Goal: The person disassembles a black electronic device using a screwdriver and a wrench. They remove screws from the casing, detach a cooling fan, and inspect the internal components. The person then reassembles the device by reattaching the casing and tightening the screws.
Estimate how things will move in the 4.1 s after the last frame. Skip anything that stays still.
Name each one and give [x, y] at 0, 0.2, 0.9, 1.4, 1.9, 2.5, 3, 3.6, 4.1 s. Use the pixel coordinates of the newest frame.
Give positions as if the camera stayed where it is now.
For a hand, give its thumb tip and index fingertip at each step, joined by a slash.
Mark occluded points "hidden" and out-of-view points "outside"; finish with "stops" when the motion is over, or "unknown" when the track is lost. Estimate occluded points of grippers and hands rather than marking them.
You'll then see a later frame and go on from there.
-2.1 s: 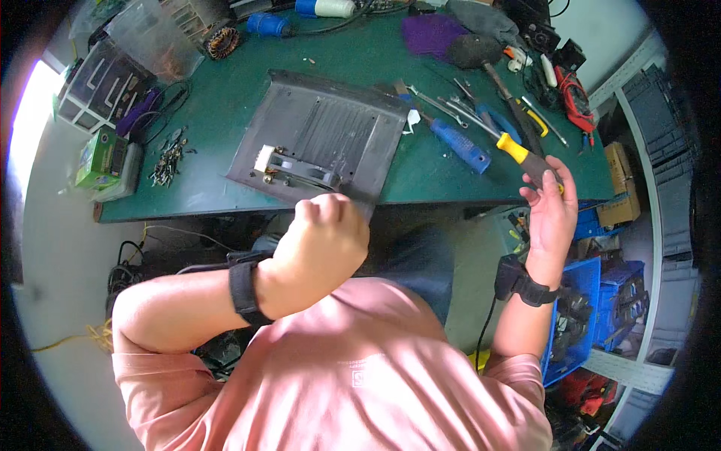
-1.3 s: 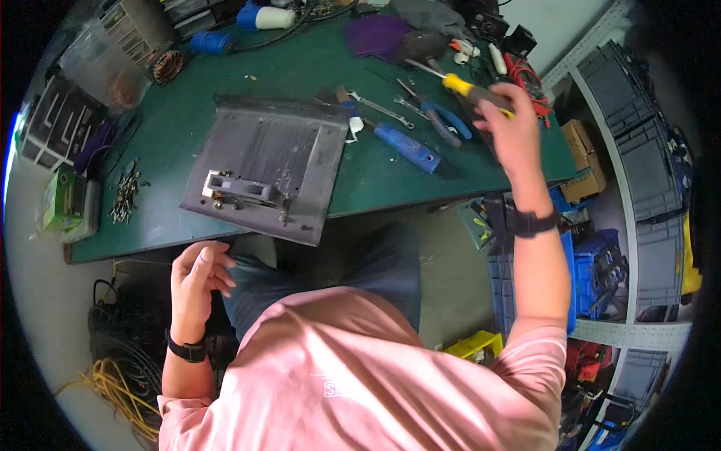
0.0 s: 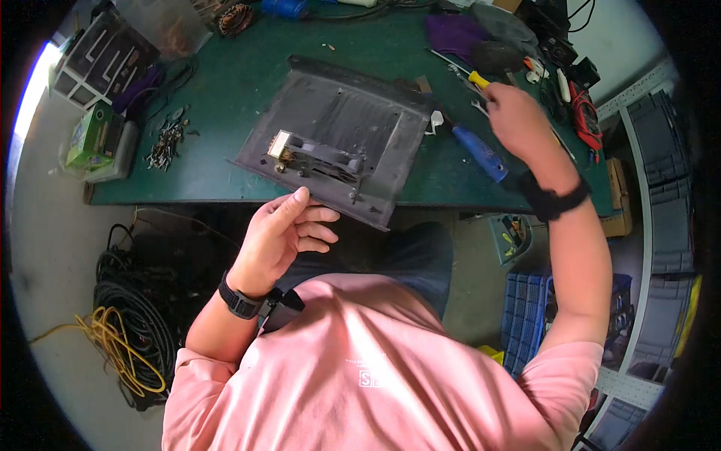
black metal casing with cooling fan: [335, 141] [331, 141] [333, 137] [333, 137] [337, 138] [341, 136] [355, 135] [245, 68] [206, 65]
silver ring wrench: [461, 154] [461, 164] [388, 209] [388, 209] [392, 219] [390, 231] [392, 230] [151, 76] [111, 88]
left hand: [297, 189]/[323, 202] [294, 185]/[319, 200] [300, 186]/[323, 201] [303, 187]/[325, 203] [369, 243]/[383, 219] [369, 227]/[381, 208] [362, 224]/[365, 205] [198, 78]/[177, 76] [156, 81]/[141, 81]
right hand: [490, 103]/[485, 97] [496, 170]/[486, 172] [410, 215]/[406, 227] [410, 215]/[403, 228] [404, 224]/[396, 237] [399, 237]/[389, 252] [413, 213]/[405, 227] [499, 98]/[507, 94] [499, 95]/[500, 92]

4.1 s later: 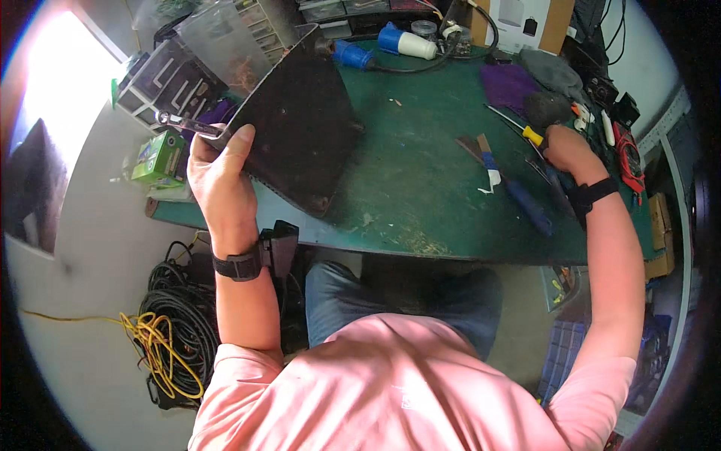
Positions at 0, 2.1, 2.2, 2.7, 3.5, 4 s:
black metal casing with cooling fan: [295, 122] [300, 127] [298, 128] [300, 129] [339, 131] [407, 187]
yellow and black screwdriver: [533, 136] [379, 186] [369, 193] [379, 189] [435, 235] [457, 290]
silver ring wrench: [196, 125] [205, 123] [203, 123] [206, 122] [260, 148] [376, 313]
left hand: [244, 128]/[228, 125] [253, 129]/[239, 126] [253, 130]/[237, 127] [254, 128]/[239, 125] [312, 157]/[281, 143] [381, 272]/[360, 262]
right hand: [552, 147]/[553, 143] [425, 219]/[421, 186] [420, 242]/[409, 197] [431, 232]/[419, 187] [461, 267]/[468, 245] [461, 312]/[476, 286]

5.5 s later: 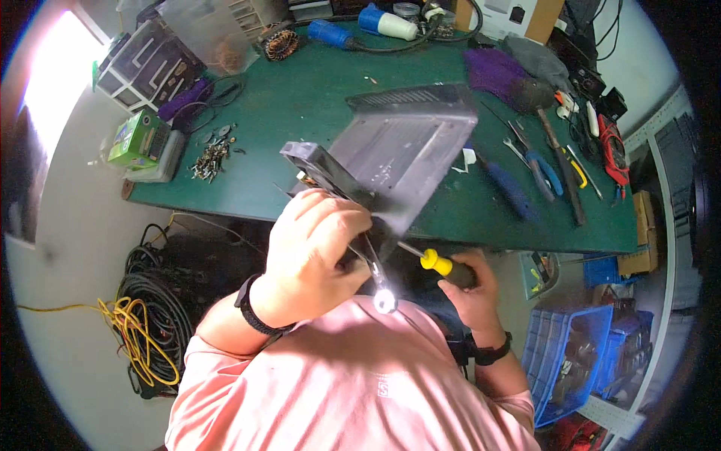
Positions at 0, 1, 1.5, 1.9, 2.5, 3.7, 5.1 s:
black metal casing with cooling fan: [394, 163] [404, 176] [395, 181] [397, 182] [396, 183] [391, 125] [369, 116]
yellow and black screwdriver: [437, 263] [503, 130] [496, 134] stops
silver ring wrench: [374, 266] [425, 276] [420, 275] [423, 263] [419, 263] [375, 223] [357, 166]
left hand: [367, 248]/[368, 217] [400, 267]/[412, 246] [406, 275]/[413, 243] [407, 276]/[401, 249] [399, 274]/[391, 259] [374, 220]/[359, 189] [360, 217]/[324, 175]
right hand: [439, 285]/[453, 261] [515, 152]/[525, 141] [433, 334]/[436, 283] [447, 307]/[442, 273] [448, 310]/[438, 283] [412, 248]/[420, 235] [363, 192]/[375, 161]

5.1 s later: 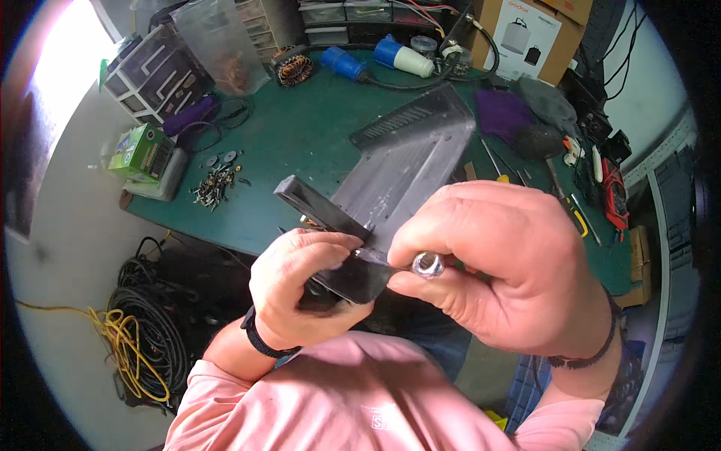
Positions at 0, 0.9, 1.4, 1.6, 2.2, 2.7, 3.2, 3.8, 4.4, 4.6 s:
black metal casing with cooling fan: [392, 180] [390, 106] [358, 151] [361, 153] [360, 142] [316, 150] [300, 150] stops
yellow and black screwdriver: [504, 178] [504, 178] hidden hidden hidden [502, 184] [520, 161] [401, 231] stops
silver ring wrench: [389, 259] [274, 213] [341, 202] [349, 205] [317, 161] [228, 120] [226, 111] [202, 120] stops
left hand: [373, 279]/[344, 247] [336, 228]/[288, 186] [343, 244]/[316, 225] [344, 247]/[321, 226] [323, 210]/[296, 193] [268, 176]/[254, 172] [256, 163]/[246, 156] [246, 158]/[231, 149] stops
right hand: [392, 287]/[407, 257] [314, 227]/[312, 196] [351, 202]/[349, 180] [366, 204]/[363, 189] [393, 230]/[411, 139] [514, 204]/[527, 200] [527, 178]/[534, 181] [454, 277]/[449, 245] [452, 282]/[447, 250] [451, 285]/[449, 251]

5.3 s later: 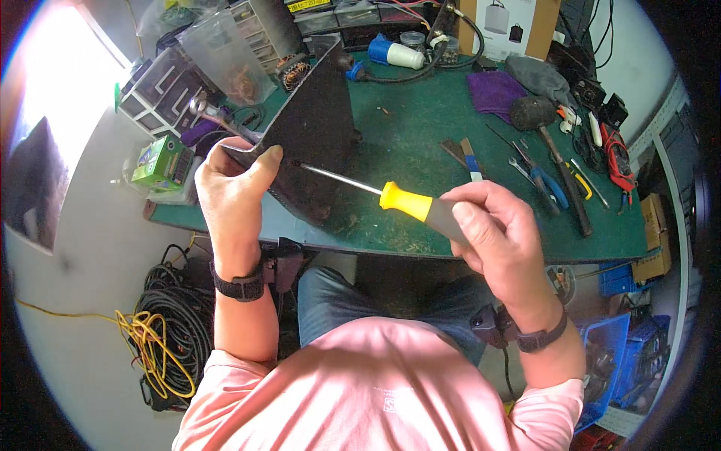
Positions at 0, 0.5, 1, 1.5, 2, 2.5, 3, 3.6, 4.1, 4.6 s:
yellow and black screwdriver: [407, 202] [411, 198] [405, 198] [404, 193] [408, 179] [404, 183] [411, 172] [409, 175] [407, 174] [404, 164]
silver ring wrench: [228, 123] [225, 134] [220, 136] [217, 136] stops
right hand: [453, 212]/[444, 208] [450, 236]/[470, 175] [447, 235]/[464, 189] [459, 210]/[461, 191] [468, 184]/[470, 161] [468, 188]/[469, 162] [477, 175]/[482, 148] [470, 171]/[477, 150] [461, 190]/[473, 155] [476, 164]/[471, 153]

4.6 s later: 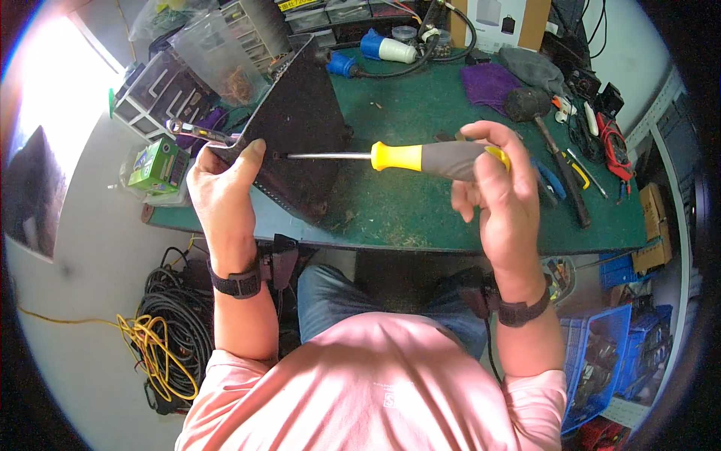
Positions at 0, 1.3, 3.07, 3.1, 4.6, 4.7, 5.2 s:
black metal casing with cooling fan: [295, 131] [290, 131] [285, 133] [286, 132] [288, 132] [288, 133] [280, 137]
yellow and black screwdriver: [397, 157] [384, 158] [382, 162] [385, 162] [438, 129] [429, 132] [407, 146]
right hand: [469, 154]/[465, 143] [438, 172]/[462, 127] [442, 173]/[455, 136] [442, 174]/[456, 136] [465, 147]/[467, 124] [454, 152]/[455, 134] [302, 148]/[320, 159]

